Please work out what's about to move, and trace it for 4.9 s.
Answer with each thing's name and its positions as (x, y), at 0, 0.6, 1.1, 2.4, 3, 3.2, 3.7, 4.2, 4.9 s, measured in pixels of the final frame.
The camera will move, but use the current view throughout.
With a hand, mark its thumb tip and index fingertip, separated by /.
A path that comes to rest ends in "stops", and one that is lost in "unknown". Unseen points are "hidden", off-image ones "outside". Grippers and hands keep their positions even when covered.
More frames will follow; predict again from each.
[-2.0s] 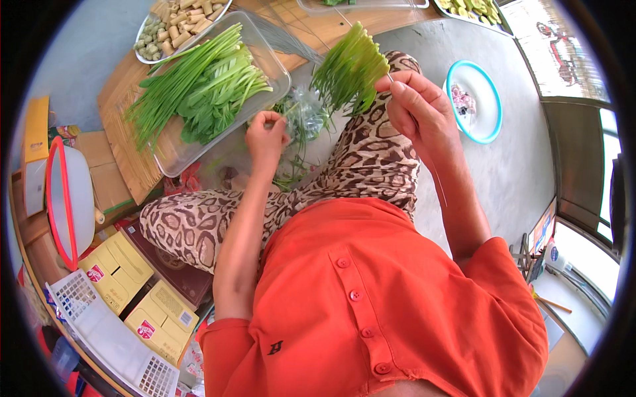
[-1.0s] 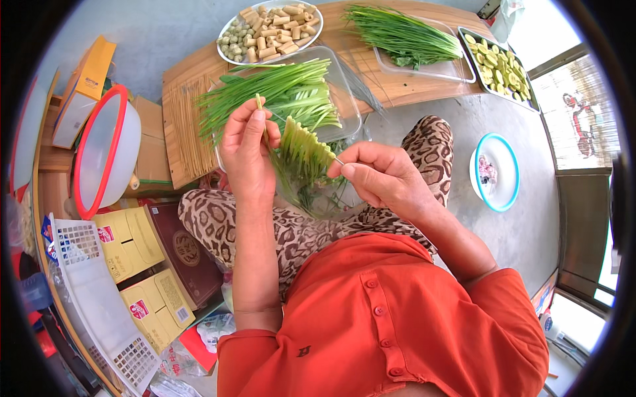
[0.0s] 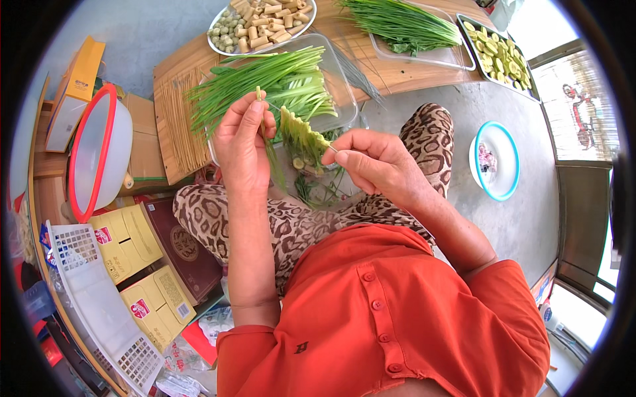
metal skewer threaded with chives: (302, 139) (305, 141) (304, 146) (386, 148) (389, 149) (385, 148) (377, 136) (332, 138) (329, 136)
small bunch of chive stalks: hidden hidden hidden hidden (272, 70) (266, 67) (259, 103) (283, 146) (282, 149)
left hand: (256, 103)/(259, 94) (262, 106)/(264, 97) (261, 113)/(264, 102) (294, 69)/(293, 65) (296, 77)/(296, 65) (291, 62)/(290, 51) (265, 36)/(269, 36) (284, 101)/(288, 95) (285, 104)/(285, 96)
right hand: (340, 156)/(331, 166) (342, 158)/(332, 167) (342, 160)/(333, 172) (419, 167)/(409, 174) (417, 168)/(406, 174) (414, 165)/(403, 172) (408, 157)/(396, 163) (372, 154)/(360, 164) (367, 152)/(353, 162)

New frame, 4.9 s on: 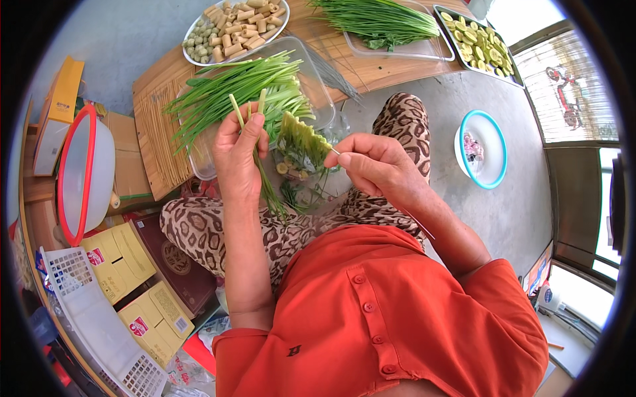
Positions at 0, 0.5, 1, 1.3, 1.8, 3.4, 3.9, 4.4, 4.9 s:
metal skewer threaded with chives: (303, 142) (301, 141) (299, 143) (297, 144) (293, 135) (291, 148) stops
small bunch of chive stalks: (258, 159) (256, 160) (254, 163) (254, 165) (253, 130) (258, 162) (246, 131) (239, 114) (252, 113)
left hand: (258, 113)/(258, 104) (258, 114)/(256, 104) (257, 116)/(255, 106) (255, 118)/(252, 107) (267, 123)/(264, 111) (254, 117)/(257, 112) (260, 119)/(263, 111) (242, 115)/(251, 104) (252, 114)/(262, 104)

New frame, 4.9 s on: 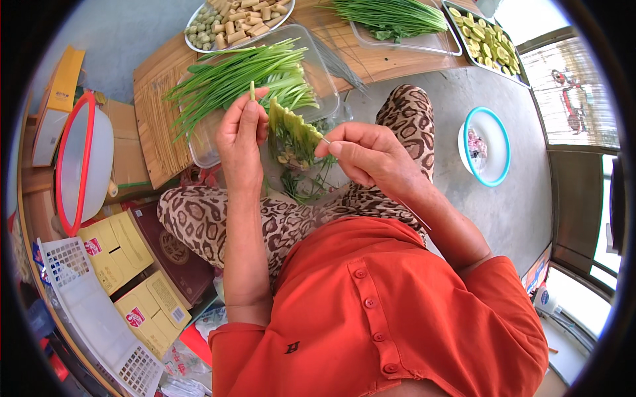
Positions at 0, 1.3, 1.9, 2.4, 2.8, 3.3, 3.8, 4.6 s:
left hand: (253, 100)/(264, 90) (275, 106)/(282, 90) (295, 92)/(298, 78) (305, 119)/(305, 101) (260, 86)/(275, 75) (249, 81)/(268, 75) (236, 79)/(258, 71) (244, 83)/(266, 70)
right hand: (334, 147)/(323, 159) (344, 137)/(331, 152) (376, 117)/(363, 125) (359, 135)/(350, 144) (371, 118)/(361, 130) (365, 112)/(357, 89) (322, 99)/(333, 85) (284, 104)/(296, 84)

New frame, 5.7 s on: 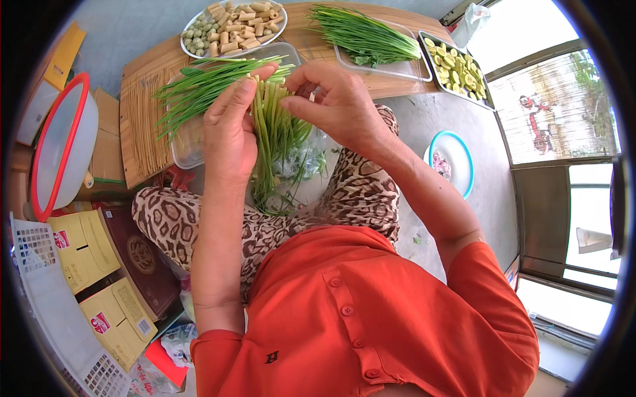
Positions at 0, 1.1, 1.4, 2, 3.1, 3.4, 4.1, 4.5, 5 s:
metal skewer threaded with chives: (275, 127) (266, 123) (267, 123) (263, 121) (294, 101) (319, 60) (388, 51) (378, 47) (381, 28)
left hand: (245, 78)/(263, 69) (221, 78)/(242, 67) (222, 78)/(244, 66) (208, 79)/(228, 64) (290, 127)/(297, 101) (321, 134)/(321, 105) (380, 138)/(384, 120) (343, 118)/(340, 110) (341, 9)/outside
right hand: (288, 106)/(298, 93) (294, 108)/(302, 93) (297, 107)/(305, 94) (300, 110)/(306, 96) (387, 106)/(377, 103) (424, 73)/(407, 74) (461, 52)/(447, 49) (445, 58)/(438, 58) (424, 50)/(422, 51)

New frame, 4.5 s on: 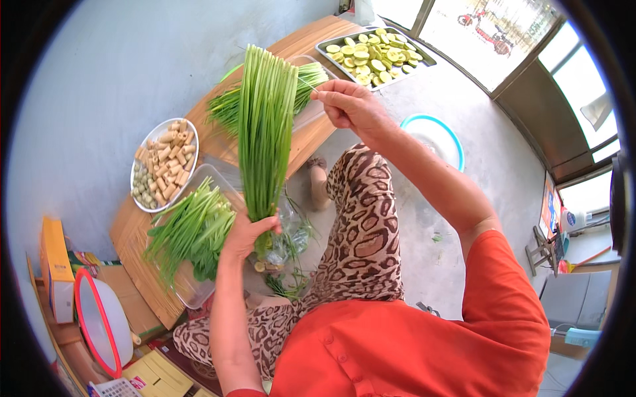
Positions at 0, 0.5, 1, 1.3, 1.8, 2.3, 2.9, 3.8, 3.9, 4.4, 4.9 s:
metal skewer threaded with chives: (265, 124) (273, 80) (268, 97) (262, 108) stops
thin metal skewer: hidden hidden hidden hidden (257, 175) (254, 176) (251, 249) (247, 210) (248, 209) (246, 203) (262, 223)
small bunch of chive stalks: hidden hidden hidden hidden hidden hidden hidden (188, 213) (187, 213) (170, 213) (193, 251)
left hand: (276, 217)/(273, 207) (215, 109)/(208, 93) (257, 237)/(253, 224) (256, 269)/(255, 261) (271, 279)/(271, 272) (268, 270)/(269, 262) (250, 247)/(257, 243) (209, 211)/(205, 200) (209, 212)/(206, 204) (177, 200)/(175, 196) (163, 212)/(164, 206)
right hand: (322, 92)/(316, 97) (321, 74)/(321, 75) (325, 87)/(325, 84) (264, 165)/(268, 163) (267, 175)/(269, 173) (259, 181)/(264, 184) (271, 251)/(274, 252) (234, 191)/(230, 202) (234, 191)/(230, 203) (234, 189)/(230, 200) (228, 194)/(219, 203)

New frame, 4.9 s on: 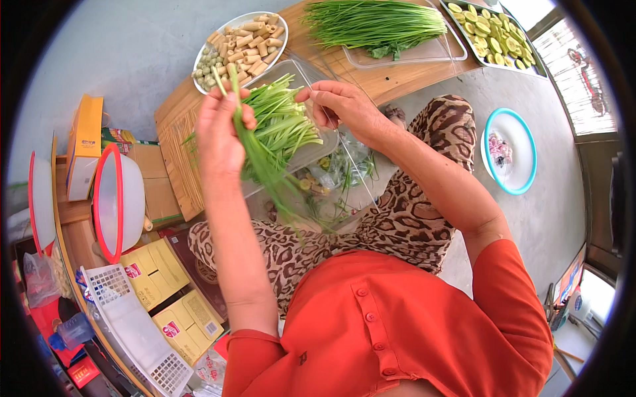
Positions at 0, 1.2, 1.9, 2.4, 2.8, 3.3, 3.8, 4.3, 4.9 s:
thin metal skewer: (340, 139) (351, 166) (351, 165) (361, 162) stops
small bunch of chive stalks: (250, 144) (284, 166) (280, 168) (286, 172) (278, 164) (280, 171) (285, 171) (285, 172) (290, 159)
left hand: (229, 92)/(232, 87) (263, 124)/(269, 115) (266, 126)/(271, 119) (284, 129)/(288, 124) (258, 126)/(265, 115) (266, 128)/(273, 122) (268, 126)/(273, 121) (268, 127)/(273, 121) (288, 128)/(292, 122)
right hand: (314, 95)/(299, 101) (306, 136)/(292, 144) (306, 138)/(294, 146) (306, 132)/(298, 143) (307, 130)/(304, 143) (305, 137)/(302, 151) (305, 140)/(303, 152) (305, 141)/(304, 153) (308, 135)/(306, 148)

